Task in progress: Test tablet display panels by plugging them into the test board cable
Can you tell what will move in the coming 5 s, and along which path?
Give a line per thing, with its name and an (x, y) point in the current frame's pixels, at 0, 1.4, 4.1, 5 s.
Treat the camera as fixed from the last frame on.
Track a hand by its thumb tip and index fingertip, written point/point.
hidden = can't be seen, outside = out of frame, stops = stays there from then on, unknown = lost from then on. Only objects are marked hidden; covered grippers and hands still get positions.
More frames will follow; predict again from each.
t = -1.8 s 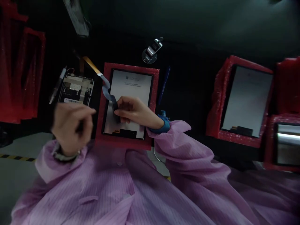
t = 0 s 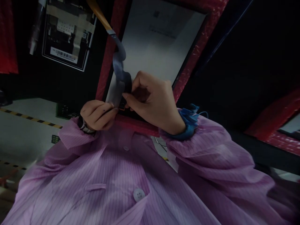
left hand: (111, 112)/(117, 112) (112, 115)/(113, 112) (118, 127)/(113, 107) (86, 84)/(85, 65)
right hand: (123, 96)/(136, 97) (124, 95)/(137, 96) (138, 70)/(144, 73) (158, 117)/(161, 110)

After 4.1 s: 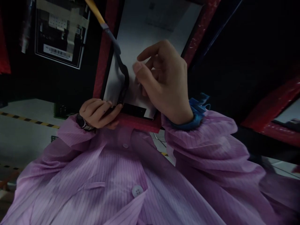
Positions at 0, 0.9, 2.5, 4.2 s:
tablet display panel: (148, 44) (148, 44) (99, 64) (110, 26)
flexible ribbon test cable: (117, 53) (110, 53) (110, 53) hidden
left hand: (117, 125)/(112, 106) (82, 82)/(80, 62) (2, 62)/(50, 57) (97, 51)/(99, 40)
right hand: (135, 66)/(140, 68) (157, 113)/(159, 106) (77, 130)/(93, 80) unknown

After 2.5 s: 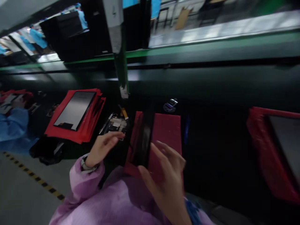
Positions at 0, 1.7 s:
tablet display panel: (144, 139) (143, 122)
left hand: (120, 137)/(126, 135) (140, 133)/(139, 128)
right hand: (141, 162)/(149, 144) (134, 136)/(151, 108)

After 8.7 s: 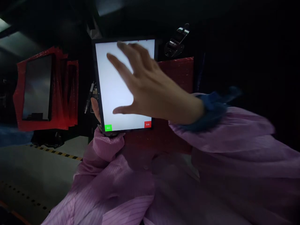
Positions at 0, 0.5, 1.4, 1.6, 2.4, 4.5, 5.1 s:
tablet display panel: (126, 86) (122, 89) (139, 94) (146, 94) (151, 96) (150, 99) (150, 104)
left hand: (94, 99)/(107, 76) (115, 96)/(110, 78) (124, 90)/(141, 87) unknown
right hand: (118, 106)/(110, 55) (112, 90)/(107, 86) (137, 36)/(137, 14) (143, 43)/(141, 32) (147, 44)/(151, 39) (165, 72)/(162, 67) (135, 96)/(136, 100)

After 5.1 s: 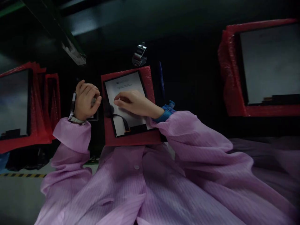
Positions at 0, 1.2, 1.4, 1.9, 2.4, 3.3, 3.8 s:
flexible ribbon test cable: (109, 111) (109, 110) (109, 111) (104, 113) (104, 114) (94, 105) (94, 105)
left hand: (101, 97)/(98, 98) (101, 97)/(100, 98) (101, 100)/(101, 101) (103, 101)/(102, 101) (103, 101)/(102, 101) (100, 96)/(98, 97) (103, 118)/(92, 105)
right hand: (114, 102)/(116, 105) (128, 132)/(127, 136) (130, 133)/(127, 137) (126, 138)/(125, 134) (126, 140)/(126, 136) (149, 121)/(152, 113) (153, 117)/(154, 109)

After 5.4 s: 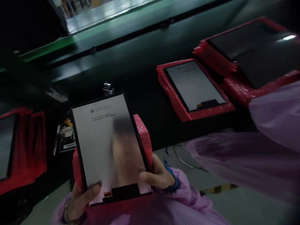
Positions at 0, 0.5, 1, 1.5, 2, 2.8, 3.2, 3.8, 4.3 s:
tablet display panel: (112, 149) (73, 151) (31, 153) outside outside hidden hidden hidden hidden
red bubble-wrap sleeve: (112, 159) (72, 161) (29, 163) outside outside hidden hidden hidden hidden
tablet display panel: (195, 86) (195, 86) (195, 86) (195, 86) (195, 86) (195, 86) (195, 86) (183, 101) (158, 113)
red bubble-wrap sleeve: (195, 89) (195, 89) (195, 89) (195, 89) (195, 89) (195, 89) (191, 89) (182, 108) (156, 125)
right hand: (142, 176)/(129, 160) (117, 158)/(111, 157) (115, 158)/(111, 157) (113, 162)/(111, 150) (105, 93)/(103, 83) (170, 112)/(179, 104) (186, 112)/(186, 109) (167, 128)/(159, 127) (182, 136)/(178, 124)

